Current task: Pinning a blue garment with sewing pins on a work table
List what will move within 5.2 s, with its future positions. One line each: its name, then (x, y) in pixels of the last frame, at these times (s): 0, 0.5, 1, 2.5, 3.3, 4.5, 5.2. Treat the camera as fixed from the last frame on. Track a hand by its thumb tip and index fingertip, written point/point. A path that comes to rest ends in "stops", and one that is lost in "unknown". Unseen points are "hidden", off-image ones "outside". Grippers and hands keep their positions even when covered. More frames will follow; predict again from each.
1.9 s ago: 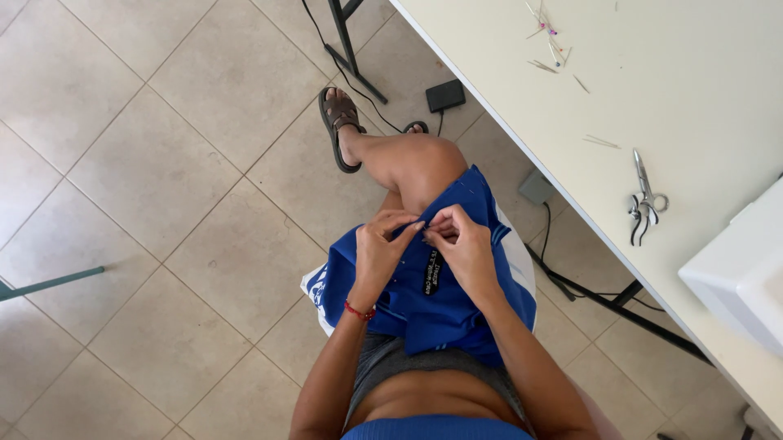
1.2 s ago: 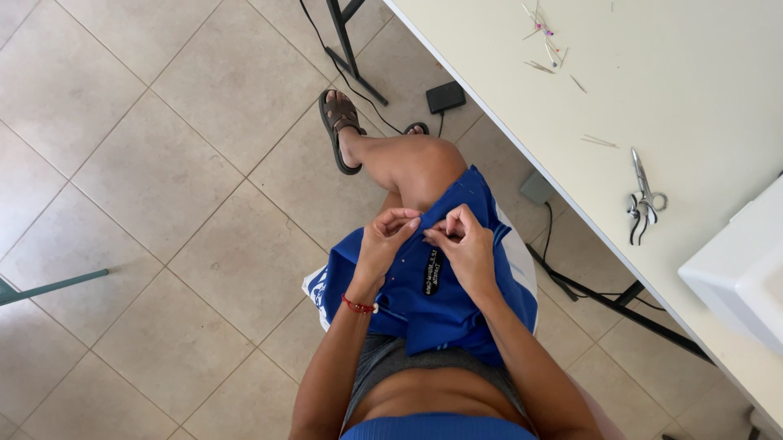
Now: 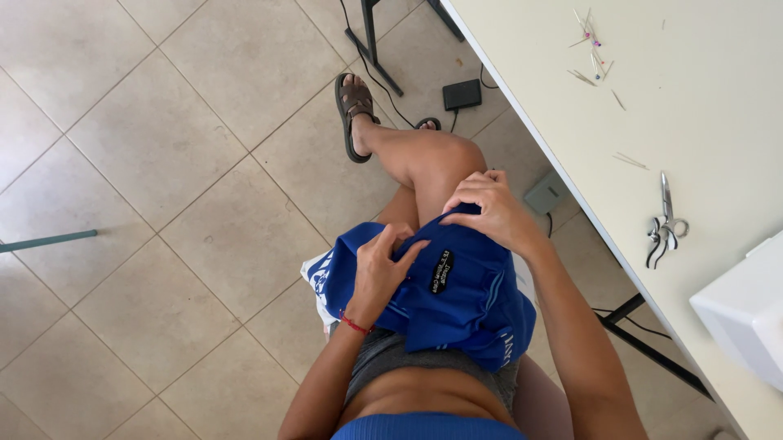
blue garment with black label: (426, 287) (425, 286) (427, 288) (440, 277) (435, 281) stops
sewing pin: hidden hidden hidden hidden (607, 90) (432, 244) (429, 246)
right hand: (440, 223)/(449, 216) (440, 221)/(450, 215) (439, 220)/(450, 215) (554, 107)/(601, 65) (612, 97)/(619, 95) (441, 242)/(445, 244) (431, 249)/(435, 247)

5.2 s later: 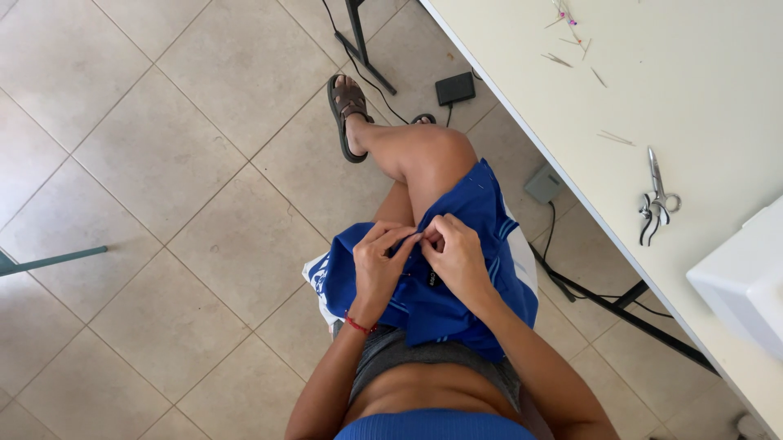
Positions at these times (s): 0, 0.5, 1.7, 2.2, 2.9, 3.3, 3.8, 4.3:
left hand: (416, 229)/(415, 225) (408, 225)/(408, 217) (445, 208)/(435, 206) (435, 220)/(439, 216) (437, 228)/(445, 216) (445, 212)/(435, 202) (455, 201)/(444, 194) (440, 191)/(438, 199)
right hand: (423, 241)/(427, 238) (419, 243)/(427, 238) (452, 197)/(452, 181) (460, 209)/(457, 183) (469, 204)/(468, 192) (467, 195)/(473, 188) (466, 186)/(470, 180) (480, 147)/(484, 142)

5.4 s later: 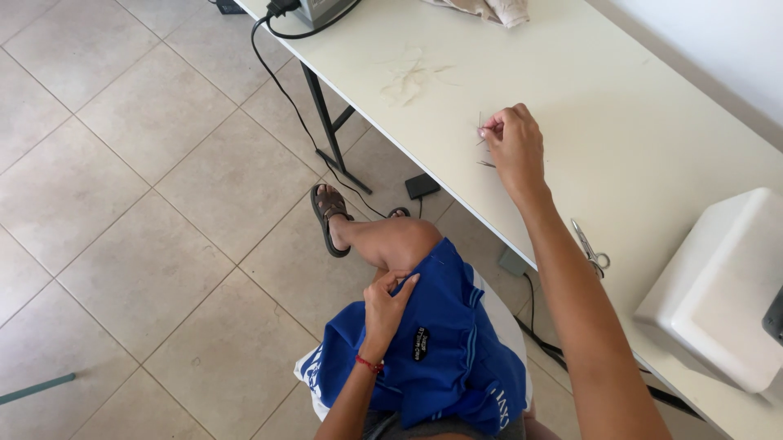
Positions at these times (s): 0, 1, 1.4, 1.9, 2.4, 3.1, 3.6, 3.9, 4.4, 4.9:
sewing pin: (481, 127) (427, 271) (423, 280) (422, 289) (410, 294) (411, 299) (411, 304) (410, 304) hidden hidden
left hand: (414, 275)/(412, 278) (409, 273)/(411, 286) (416, 276)/(414, 284) (417, 290)/(414, 293) (408, 289)/(404, 285) (406, 287)/(406, 283) (401, 292)/(402, 292) (400, 292)/(404, 292) (397, 281)/(400, 278) (432, 276)/(419, 271)
right hand: (484, 131)/(489, 131) (436, 286)/(435, 285) (431, 287)/(429, 283) (431, 290)/(428, 290) (417, 298)/(417, 298) (416, 302)/(420, 296) (415, 306)/(423, 300) (413, 304)/(424, 300) (425, 288)/(427, 282) (437, 252)/(435, 234)

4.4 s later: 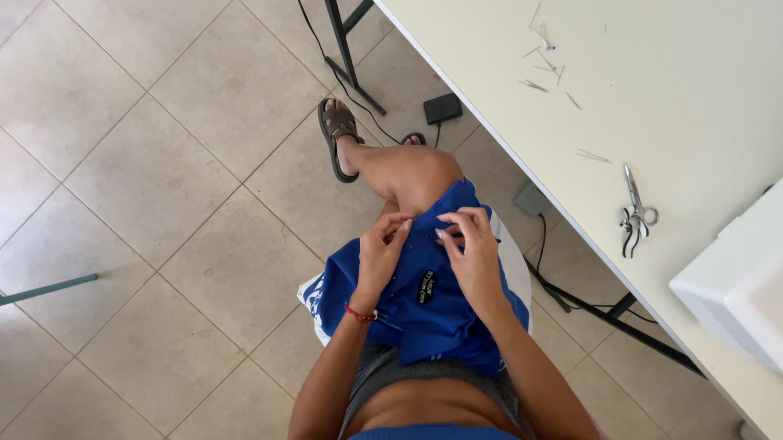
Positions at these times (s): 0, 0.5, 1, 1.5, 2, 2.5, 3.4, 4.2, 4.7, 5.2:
blue garment with black label: (421, 287) (421, 283) (422, 286) (421, 287) (422, 286) (421, 285) (422, 288) (424, 288) (421, 283) (449, 230)
sewing pin: hidden hidden hidden hidden hidden hidden hidden hidden (522, 19) outside
left hand: (408, 218)/(411, 215) (448, 216)/(433, 208) (441, 225)/(440, 213) (462, 224)/(448, 207) (438, 215)/(430, 209) (435, 215)/(428, 212) (431, 210)/(430, 215) (423, 210)/(424, 213) (425, 209)/(427, 209) (425, 203)/(427, 202)
right hand: (438, 228)/(442, 222) (456, 189)/(456, 168) (453, 217)/(457, 200) (463, 211)/(465, 203) (446, 205)/(448, 200) (444, 208)/(447, 201) (441, 210)/(443, 202) (541, 25)/(540, 12) (525, 26)/(529, 20) (533, 2)/(535, 1)

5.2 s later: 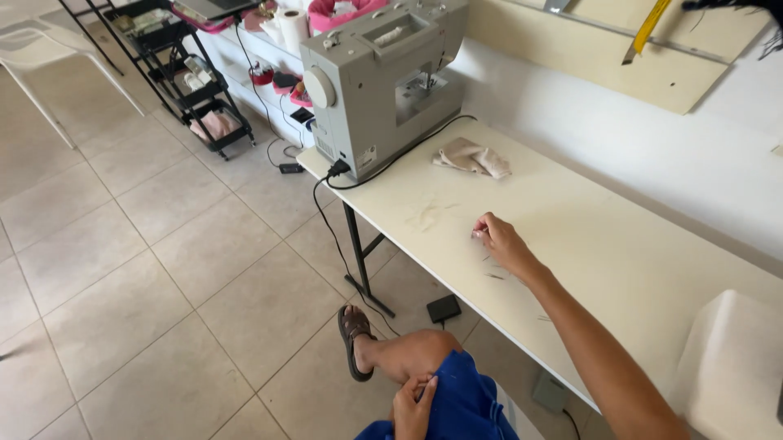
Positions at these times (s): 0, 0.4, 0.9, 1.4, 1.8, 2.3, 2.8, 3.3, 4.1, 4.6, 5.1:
blue garment with black label: (459, 403) (455, 431) outside outside outside outside outside outside outside stops
sewing pin: (475, 233) (450, 258) (447, 343) (443, 387) (442, 390) (443, 393) (445, 401) hidden hidden hidden hidden
left hand: (434, 376)/(435, 378) (432, 378)/(432, 386) (431, 374)/(434, 379) (431, 376)/(433, 378) (437, 372)/(438, 372) (433, 382)/(432, 378) (430, 391)/(430, 383) (444, 390)/(439, 374) (456, 439)/(449, 429) outside (488, 435)/(472, 403)
right hand: (478, 234)/(479, 234) (460, 264)/(454, 258) (450, 342)/(450, 340) (450, 392)/(452, 393) (447, 390)/(451, 393) (444, 392)/(449, 390) (443, 394)/(456, 389) (449, 355)/(443, 351) (478, 420)/(476, 409) (498, 431)/(502, 422) (481, 420)/(486, 413)

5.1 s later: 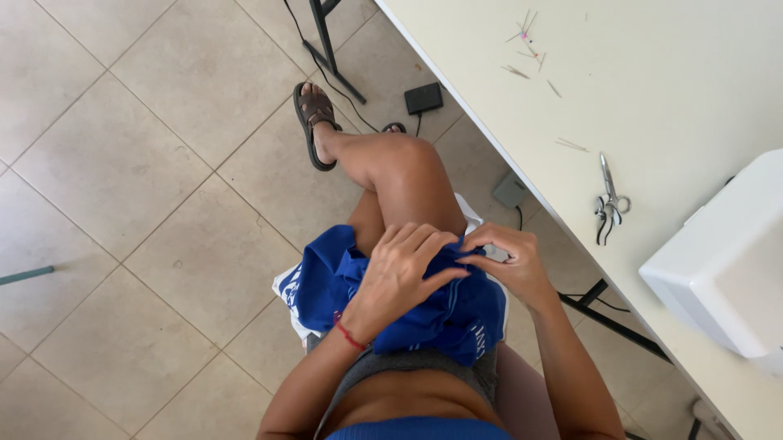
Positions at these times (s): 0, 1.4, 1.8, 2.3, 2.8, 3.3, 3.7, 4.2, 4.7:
blue garment with black label: (401, 299) (400, 281) (394, 280) (394, 279) (403, 285) (414, 291) (401, 287) stops
sewing pin: hidden hidden hidden (544, 17) (531, 25) (552, 35) (417, 204) (410, 227) (418, 225)
left hand: (462, 274)/(451, 240) (412, 215)/(414, 218) (407, 213)/(412, 213) (400, 211)/(402, 221) (406, 216)/(408, 217) (403, 218)/(406, 224) (408, 214)/(408, 215) (403, 214)/(402, 213) (412, 211)/(412, 206)
right hand: (457, 256)/(463, 250) (531, 36)/(531, 31) (534, 26)/(536, 26) (552, 21)/(555, 4) (542, 31)/(547, 26) (550, 37)/(556, 32) (421, 203)/(423, 197) (423, 223)/(422, 222) (422, 222)/(424, 227)

